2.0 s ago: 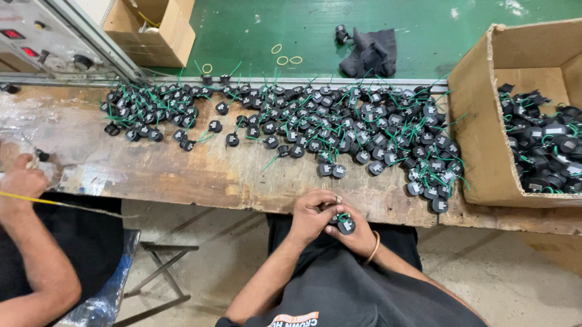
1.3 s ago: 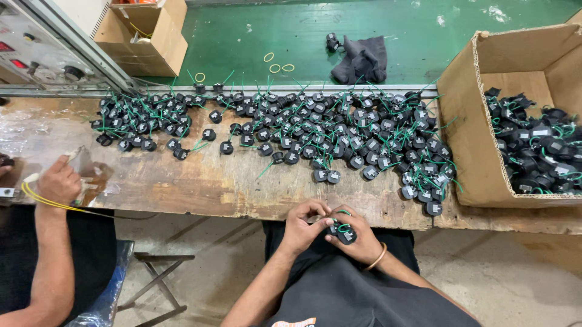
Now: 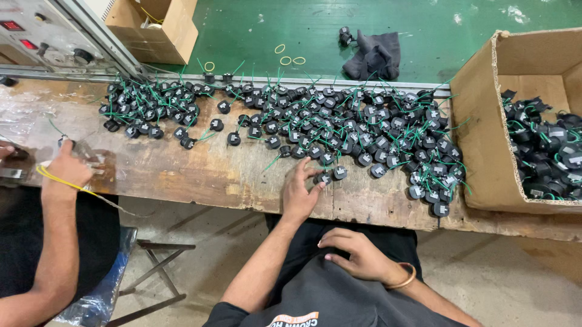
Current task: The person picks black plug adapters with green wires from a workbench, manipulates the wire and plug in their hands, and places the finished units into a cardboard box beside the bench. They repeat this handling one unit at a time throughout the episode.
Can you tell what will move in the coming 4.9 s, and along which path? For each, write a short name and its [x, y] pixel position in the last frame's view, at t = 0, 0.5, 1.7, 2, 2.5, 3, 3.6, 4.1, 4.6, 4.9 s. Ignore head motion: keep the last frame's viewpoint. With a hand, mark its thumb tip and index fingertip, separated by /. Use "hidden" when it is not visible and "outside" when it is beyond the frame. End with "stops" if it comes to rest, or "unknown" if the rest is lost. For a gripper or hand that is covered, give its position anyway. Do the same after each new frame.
black plug adapter with green wire: [323, 178] [324, 188] [344, 224] [358, 225] [362, 217] [363, 215] [354, 224] hidden hidden hidden
black plug adapter with green wire: [339, 173] [337, 176] [338, 178] [338, 178] [338, 178] [335, 194] [346, 219] [353, 224] [355, 221] hidden
black plug adapter with green wire: [285, 151] [285, 151] [285, 151] [285, 151] [285, 151] [285, 151] [285, 151] [285, 151] [300, 188] [337, 237]
left hand: [324, 184]/[309, 157] [330, 195]/[327, 183] [346, 214]/[331, 212] [344, 188]/[340, 160] [328, 195]/[315, 166] [331, 193]/[334, 187] [340, 231]/[337, 223] [268, 175]/[249, 164] [290, 186]/[293, 185] [349, 212]/[346, 208]
right hand: [327, 258]/[321, 246] [339, 238]/[334, 224] [336, 235]/[340, 212] [341, 230]/[339, 208] [345, 219]/[346, 209] [349, 222]/[356, 194] [339, 231]/[341, 217] [339, 233]/[341, 219] [339, 230]/[337, 211] [324, 250]/[327, 234]

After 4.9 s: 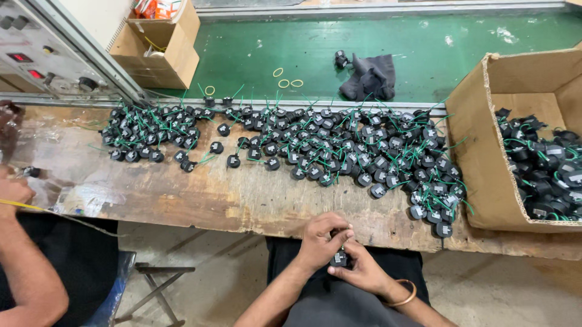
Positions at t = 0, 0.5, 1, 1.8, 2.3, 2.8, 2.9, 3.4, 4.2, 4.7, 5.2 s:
black plug adapter with green wire: [339, 259] [334, 257] [339, 256] [354, 256] [370, 240] [359, 260] [357, 260] [359, 260] [372, 246] [371, 242] [374, 247]
black plug adapter with green wire: [272, 163] [272, 163] [272, 163] [274, 164] [324, 224] [340, 257] [338, 256] [341, 258] [359, 238] [360, 229] [361, 238]
black plug adapter with green wire: [298, 173] [298, 173] [298, 173] [298, 173] [298, 173] [298, 173] [298, 173] [298, 173] [291, 189] [316, 229] [347, 247]
left hand: [351, 232]/[348, 228] [338, 238]/[337, 229] [342, 247]/[335, 243] [273, 167]/[258, 154] [321, 215]/[319, 200] [338, 241]/[340, 240] [332, 244]/[334, 241] [341, 248]/[329, 244] [298, 190]/[291, 180] [312, 226]/[310, 220] [338, 240]/[339, 237]
right hand: [327, 272]/[329, 255] [327, 270]/[333, 253] [331, 265]/[331, 240] [335, 269]/[345, 258] [353, 241]/[351, 217] [338, 270]/[335, 251] [335, 269]/[333, 251] [337, 270]/[334, 252] [359, 248]/[348, 228] [357, 244]/[352, 223] [356, 251]/[352, 233]

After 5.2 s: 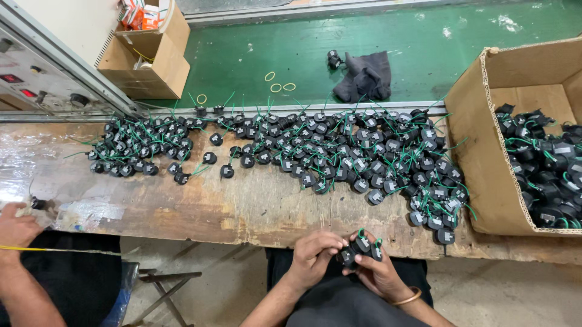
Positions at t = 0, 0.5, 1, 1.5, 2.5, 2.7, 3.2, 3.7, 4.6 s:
black plug adapter with green wire: [362, 244] [358, 251] [365, 250] [362, 251] [364, 251] [375, 241] [367, 239] [374, 239] hidden
black plug adapter with green wire: [346, 257] [342, 262] [347, 258] [345, 260] [346, 260] [359, 249] [358, 243] [356, 237] hidden
black plug adapter with green wire: hidden hidden hidden hidden [266, 199] [265, 197] [349, 253] [353, 256] hidden
left hand: [339, 247]/[339, 245] [346, 256]/[333, 250] [347, 250]/[340, 249] [283, 179]/[277, 172] [271, 198]/[267, 193] [270, 199]/[267, 193] [352, 243]/[347, 238] [344, 260]/[340, 254] [261, 213]/[254, 191]
right hand: [358, 257]/[354, 237] [349, 264]/[347, 246] [356, 259]/[356, 243] [355, 264]/[352, 246] [356, 263]/[353, 244] [370, 252]/[366, 231] [356, 254]/[358, 227] [361, 253]/[365, 232] [507, 265]/[525, 243]

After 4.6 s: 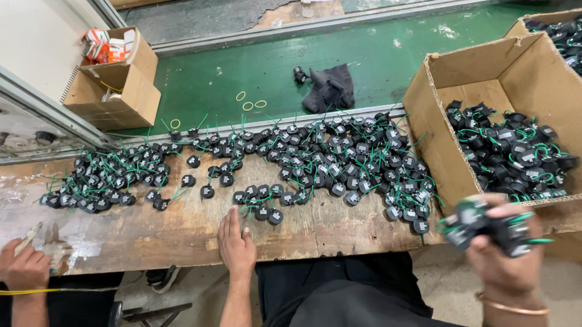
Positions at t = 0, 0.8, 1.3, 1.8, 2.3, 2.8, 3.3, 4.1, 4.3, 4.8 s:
black plug adapter with green wire: hidden [242, 214] [337, 247] [340, 262] [348, 259] [354, 247] hidden hidden hidden hidden
black plug adapter with green wire: [239, 197] [239, 197] [239, 197] [239, 197] [239, 212] [239, 226] [345, 255] [349, 254] [345, 261] [352, 252]
left hand: [247, 230]/[237, 209] [233, 204]/[233, 197] [328, 237]/[337, 231] [343, 253]/[329, 252] [262, 209]/[252, 191] [235, 216]/[236, 209] [335, 246]/[338, 241] [261, 202]/[253, 198] [257, 203]/[254, 198] [264, 199]/[258, 194]
right hand: [478, 245]/[491, 222] [417, 218]/[420, 208] [327, 260]/[323, 227] [332, 271]/[326, 251] [342, 268]/[333, 250] [342, 252]/[338, 226] [335, 256]/[332, 234] [345, 258]/[337, 234] [339, 261]/[330, 252] [340, 245]/[335, 241]

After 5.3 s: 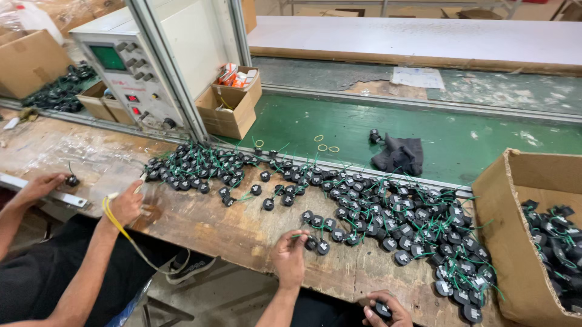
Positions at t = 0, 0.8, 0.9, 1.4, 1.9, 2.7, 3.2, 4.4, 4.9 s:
black plug adapter with green wire: [310, 243] [362, 312] [362, 313] [382, 316] [396, 315] hidden hidden hidden hidden
black plug adapter with green wire: [307, 217] [307, 217] [307, 217] [307, 217] [299, 230] [380, 301] [373, 310] [382, 304] [381, 300]
left hand: [305, 232]/[302, 225] [365, 301]/[354, 293] [366, 303]/[354, 294] [312, 237]/[305, 216] [286, 218]/[288, 211] [369, 292]/[368, 288] [378, 299]/[364, 292] [314, 253]/[320, 236] [317, 250]/[309, 233]
right hand: [361, 301]/[364, 286] [345, 314]/[353, 288] [346, 313]/[353, 289] [360, 315]/[363, 302] [360, 304]/[367, 290] [356, 291]/[363, 262] [353, 301]/[361, 276] [371, 304]/[372, 285] [369, 299]/[372, 282]

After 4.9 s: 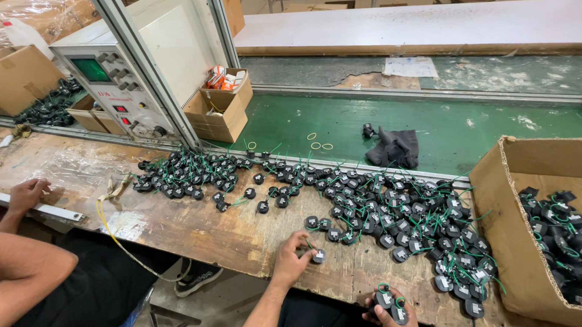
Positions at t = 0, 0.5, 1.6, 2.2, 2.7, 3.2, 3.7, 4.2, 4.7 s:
black plug adapter with green wire: [317, 256] [356, 288] [452, 301] hidden hidden hidden hidden hidden hidden
black plug adapter with green wire: [312, 222] [312, 222] [312, 222] [312, 222] [290, 236] [370, 306] [361, 306] [338, 282] [333, 297]
left hand: [317, 250]/[308, 233] [348, 275]/[345, 268] [300, 243]/[300, 239] [317, 236]/[309, 216] [299, 234]/[297, 222] [377, 292]/[377, 285] [366, 297]/[354, 292] [204, 178]/[190, 172] [182, 152]/[158, 145]
right hand: [372, 297]/[374, 279] [384, 297]/[384, 272] [443, 290]/[458, 267] [519, 263]/[531, 254] [370, 292]/[374, 269] [347, 292]/[350, 265] [350, 313]/[352, 289] [329, 290]/[334, 278] [329, 301]/[327, 292]

